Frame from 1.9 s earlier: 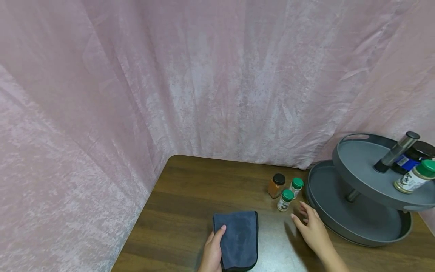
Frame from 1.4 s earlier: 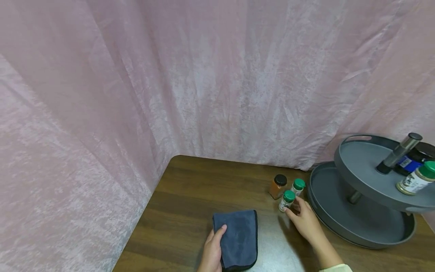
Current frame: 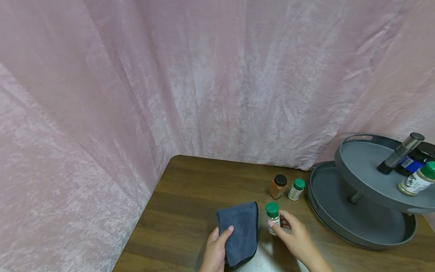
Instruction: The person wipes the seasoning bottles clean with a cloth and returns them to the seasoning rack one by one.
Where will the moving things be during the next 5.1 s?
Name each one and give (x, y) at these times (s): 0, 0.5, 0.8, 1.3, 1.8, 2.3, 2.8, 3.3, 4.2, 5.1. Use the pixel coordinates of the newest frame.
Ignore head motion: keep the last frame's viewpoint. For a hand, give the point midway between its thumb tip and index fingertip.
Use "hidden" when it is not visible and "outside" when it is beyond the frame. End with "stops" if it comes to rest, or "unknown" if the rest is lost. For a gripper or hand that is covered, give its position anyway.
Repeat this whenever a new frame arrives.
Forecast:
green-capped seasoning bottle: (273, 219) (261, 233) (262, 232) (264, 233) (261, 241) (261, 235) (263, 233) (259, 242) (262, 231) (260, 238)
left hand: (231, 222) (241, 225) (242, 226) (246, 224) (246, 224) (241, 225) (242, 227) (242, 226) (241, 226) (239, 223)
right hand: (267, 216) (254, 231) (255, 231) (253, 231) (250, 238) (251, 232) (253, 229) (249, 238) (252, 229) (249, 235)

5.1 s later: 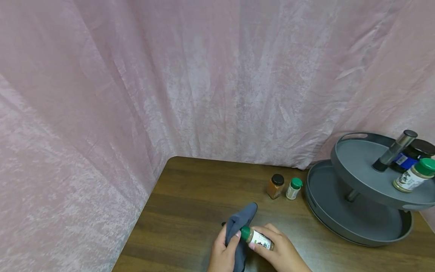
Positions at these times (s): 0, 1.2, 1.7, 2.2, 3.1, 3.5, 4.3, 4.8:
dark gray cloth: (237, 226) (239, 226) (243, 230) (242, 229) (245, 231) (243, 230) (244, 230) (239, 227)
green-capped seasoning bottle: (258, 238) (251, 236) (258, 226) (254, 230) (259, 225) (256, 231) (257, 229) (251, 235)
left hand: (237, 223) (243, 230) (247, 235) (244, 230) (248, 233) (247, 231) (247, 230) (241, 225)
right hand: (247, 235) (247, 231) (255, 220) (252, 223) (257, 218) (255, 224) (255, 223) (250, 228)

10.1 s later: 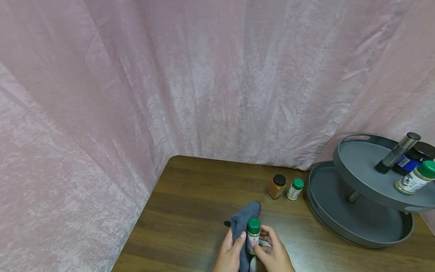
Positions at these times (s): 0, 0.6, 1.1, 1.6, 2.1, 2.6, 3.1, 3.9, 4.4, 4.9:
dark gray cloth: (241, 226) (243, 229) (240, 227) (242, 235) (244, 245) (245, 244) (245, 248) (245, 248) (243, 250) (243, 246)
green-capped seasoning bottle: (253, 236) (256, 227) (252, 236) (256, 227) (258, 226) (258, 225) (257, 227) (257, 225) (251, 231) (255, 227)
left hand: (241, 224) (242, 227) (239, 224) (237, 225) (237, 230) (236, 230) (236, 231) (233, 231) stops
right hand: (250, 232) (255, 225) (248, 234) (253, 224) (254, 224) (255, 224) (252, 225) (253, 224) (246, 230) (251, 227)

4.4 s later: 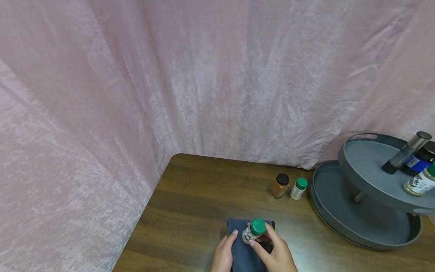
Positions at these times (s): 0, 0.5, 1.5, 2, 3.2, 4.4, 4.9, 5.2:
dark gray cloth: (245, 249) (246, 245) (243, 247) (243, 247) (244, 240) stops
green-capped seasoning bottle: (254, 230) (258, 227) (252, 232) (254, 231) (275, 215) (342, 175) (371, 163) (393, 159)
left hand: (235, 229) (235, 229) (235, 227) (235, 228) (230, 221) (225, 219) stops
right hand: (248, 229) (254, 226) (248, 231) (248, 228) (270, 213) (337, 174) (367, 163) (386, 158)

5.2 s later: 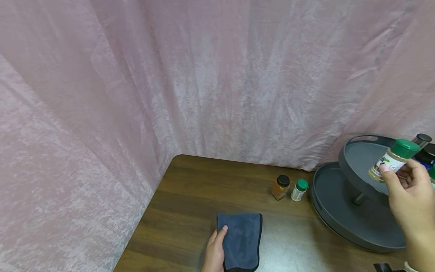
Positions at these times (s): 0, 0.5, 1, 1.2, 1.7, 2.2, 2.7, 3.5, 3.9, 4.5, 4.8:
green-capped seasoning bottle: (392, 161) (393, 166) (393, 169) stops
right hand: (386, 160) (386, 167) (388, 173) (388, 173) (389, 174) (387, 175) (395, 183) (346, 181) (353, 186) (380, 198) (400, 204)

